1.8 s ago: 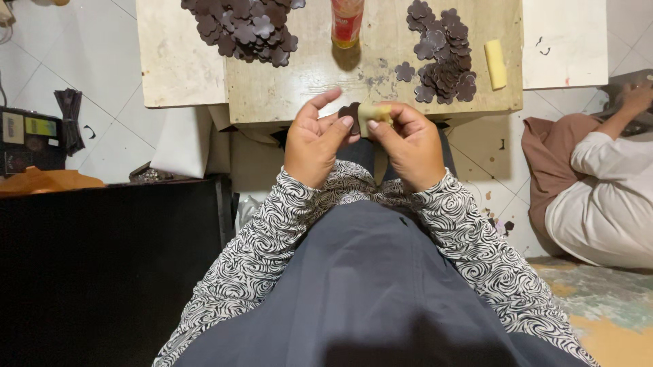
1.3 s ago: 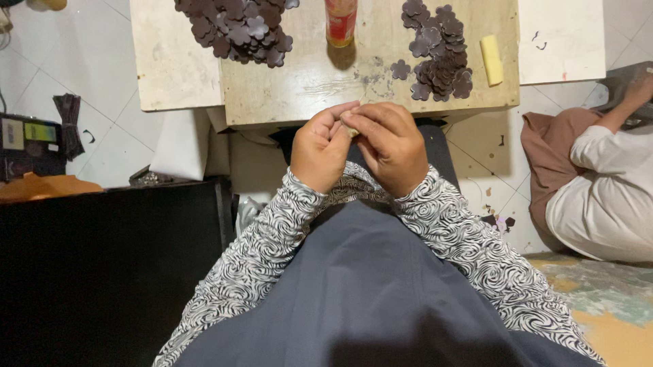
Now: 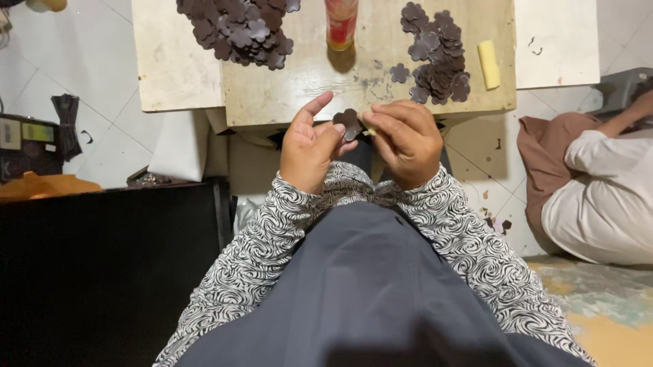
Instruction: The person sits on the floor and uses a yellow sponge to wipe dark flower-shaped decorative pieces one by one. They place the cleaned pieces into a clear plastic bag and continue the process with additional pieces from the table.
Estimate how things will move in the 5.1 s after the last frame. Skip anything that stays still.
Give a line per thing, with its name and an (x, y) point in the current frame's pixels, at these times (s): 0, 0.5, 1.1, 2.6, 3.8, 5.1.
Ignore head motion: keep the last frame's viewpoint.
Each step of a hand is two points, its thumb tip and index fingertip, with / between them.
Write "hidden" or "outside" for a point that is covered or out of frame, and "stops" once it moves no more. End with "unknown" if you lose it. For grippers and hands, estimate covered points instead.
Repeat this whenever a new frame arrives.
small stained yellow sponge: (370, 131) (362, 133) (379, 122) (346, 123) (380, 113) (373, 110)
dark brown flower-shaped piece: (348, 124) (347, 123) (348, 127) (339, 112) (341, 116) (350, 128)
left hand: (341, 126)/(331, 93) (338, 127)/(329, 98) (340, 130)/(339, 100) (329, 120)/(330, 96) (334, 117)/(336, 94) (341, 129)/(351, 115)
right hand: (373, 129)/(370, 114) (371, 137)/(365, 127) (385, 124)/(381, 107) (362, 142)/(354, 124) (386, 117)/(386, 98) (379, 114)/(381, 102)

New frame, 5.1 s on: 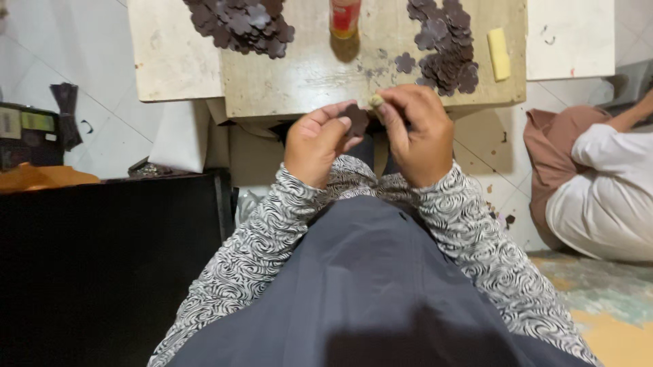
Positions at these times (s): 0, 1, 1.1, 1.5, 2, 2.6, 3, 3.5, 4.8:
small stained yellow sponge: (377, 102) (357, 120) (373, 109) (362, 123) (360, 116) (348, 122) (347, 119) (354, 119) (377, 117)
left hand: (344, 121)/(354, 107) (342, 118)/(352, 104) (339, 123)/(346, 106) (354, 131)/(344, 95) (358, 127)/(369, 116) (354, 133)/(369, 120) (356, 137)/(369, 128) (354, 138)/(366, 122) (338, 121)/(352, 118)
right hand: (383, 106)/(385, 94) (369, 123)/(368, 112) (382, 110)/(381, 100) (373, 125)/(370, 116) (373, 121)/(370, 109) (361, 125)/(358, 115) (359, 126)/(360, 115) (368, 124)/(365, 113) (382, 114)/(386, 106)

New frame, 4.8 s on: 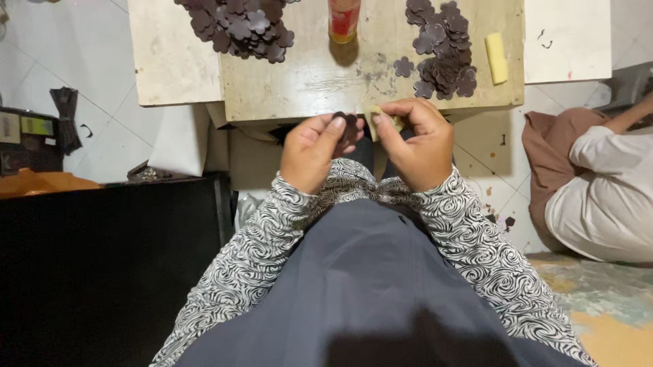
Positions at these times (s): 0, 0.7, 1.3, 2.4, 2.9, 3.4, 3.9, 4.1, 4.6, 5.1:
small stained yellow sponge: (375, 120) (357, 119) (351, 124) (362, 120) (355, 125) (352, 133) (358, 124) (380, 118) (365, 126) (363, 128)
dark brown flower-shaped piece: (345, 127) hidden hidden (354, 134) (349, 135) (344, 122) (345, 124) (350, 124) (351, 122) (357, 133)
left hand: (337, 124)/(351, 121) (342, 128)/(362, 124) (341, 127)/(358, 119) (347, 128)/(359, 129) (340, 126)/(356, 131) (335, 114)/(348, 120) (334, 123)/(350, 124) (338, 122)/(350, 117) (352, 129)/(363, 116) (355, 136)/(368, 123)
right hand: (380, 117)/(385, 109) (364, 126)/(371, 110) (364, 132)/(364, 121) (373, 123)/(371, 113) (369, 130)/(365, 115) (360, 136)/(359, 124) (368, 130)/(367, 116) (385, 119)/(388, 102) (373, 124)/(372, 113) (372, 132)/(367, 118)

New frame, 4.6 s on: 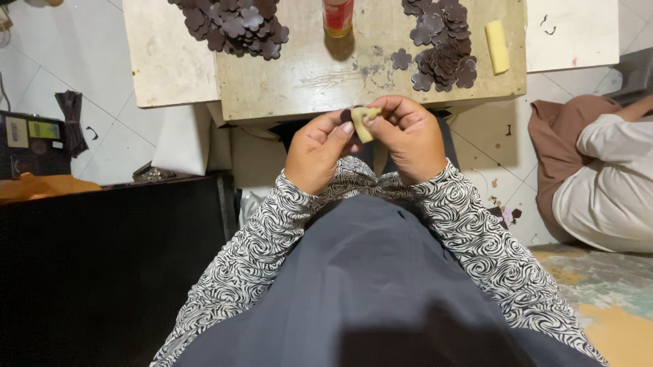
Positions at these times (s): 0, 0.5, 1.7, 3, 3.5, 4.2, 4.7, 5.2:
small stained yellow sponge: (362, 121) (360, 123) (351, 115) (346, 133) (357, 117) (404, 136) (403, 133) (399, 127)
dark brown flower-shaped piece: (348, 117) (355, 128) hidden (348, 116) (351, 131) (344, 137) (247, 42) hidden
left hand: (349, 125)/(360, 111) (353, 132)/(366, 118) (337, 120)/(352, 126) (330, 107)/(344, 111) (339, 122)/(352, 125) (345, 120)/(349, 125) (264, 24)/(220, 28) (327, 74)/(292, 41)
right hand: (370, 119)/(369, 108) (369, 127)/(364, 113) (359, 138)/(357, 123) (352, 143)/(351, 126) (370, 124)/(367, 107) (394, 123)/(396, 109) (392, 121)/(395, 104) (390, 115)/(391, 98)

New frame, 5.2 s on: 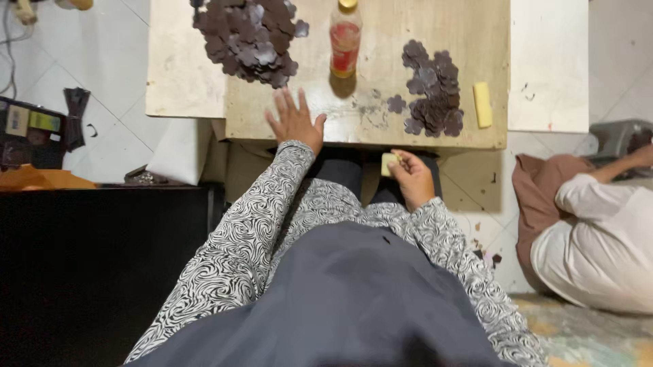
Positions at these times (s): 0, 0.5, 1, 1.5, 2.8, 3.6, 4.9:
small stained yellow sponge: (390, 164) (396, 163) (391, 166) (394, 33) hidden hidden hidden
dark brown flower-shaped piece: (396, 104) (396, 104) (378, 105) (316, 97) stops
plastic bottle with red label and yellow cap: (345, 41) (345, 41) (345, 41) (345, 41) (342, 57) (423, 48) (356, 55)
left hand: (329, 107)/(299, 74) (404, 112)/(393, 81) (385, 101)/(378, 94) (324, 90)/(316, 82) stops
right hand: (382, 152)/(384, 137) (392, 150)/(393, 137) (382, 156)/(381, 142) (394, 26)/(393, 7) (362, 11)/outside (420, 59)/(414, 52) (362, 10)/outside

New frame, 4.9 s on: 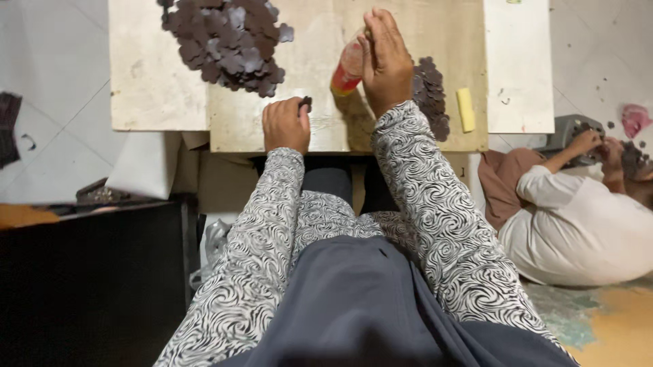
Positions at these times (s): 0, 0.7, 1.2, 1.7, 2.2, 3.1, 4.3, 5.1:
small stained yellow sponge: hidden hidden (380, 53) (364, 113) hidden hidden (342, 144) (385, 136)
dark brown flower-shaped piece: (306, 104) (308, 101) (306, 102) (318, 110) (333, 119) (337, 133) (324, 145) (329, 135)
left hand: (310, 97)/(303, 91) (312, 96)/(305, 89) (311, 95)/(304, 86) (321, 105)/(316, 101) (323, 123)/(332, 111) (332, 143)/(344, 126) (334, 146)/(340, 137) (322, 139)/(330, 122)
right hand: (355, 18)/outside (357, 39)/(348, 25) (367, 48)/(379, 20) (368, 110)/(367, 88) (381, 140)/(369, 111) (371, 147)/(364, 136) (354, 164)/(356, 147) (384, 140)/(387, 127)

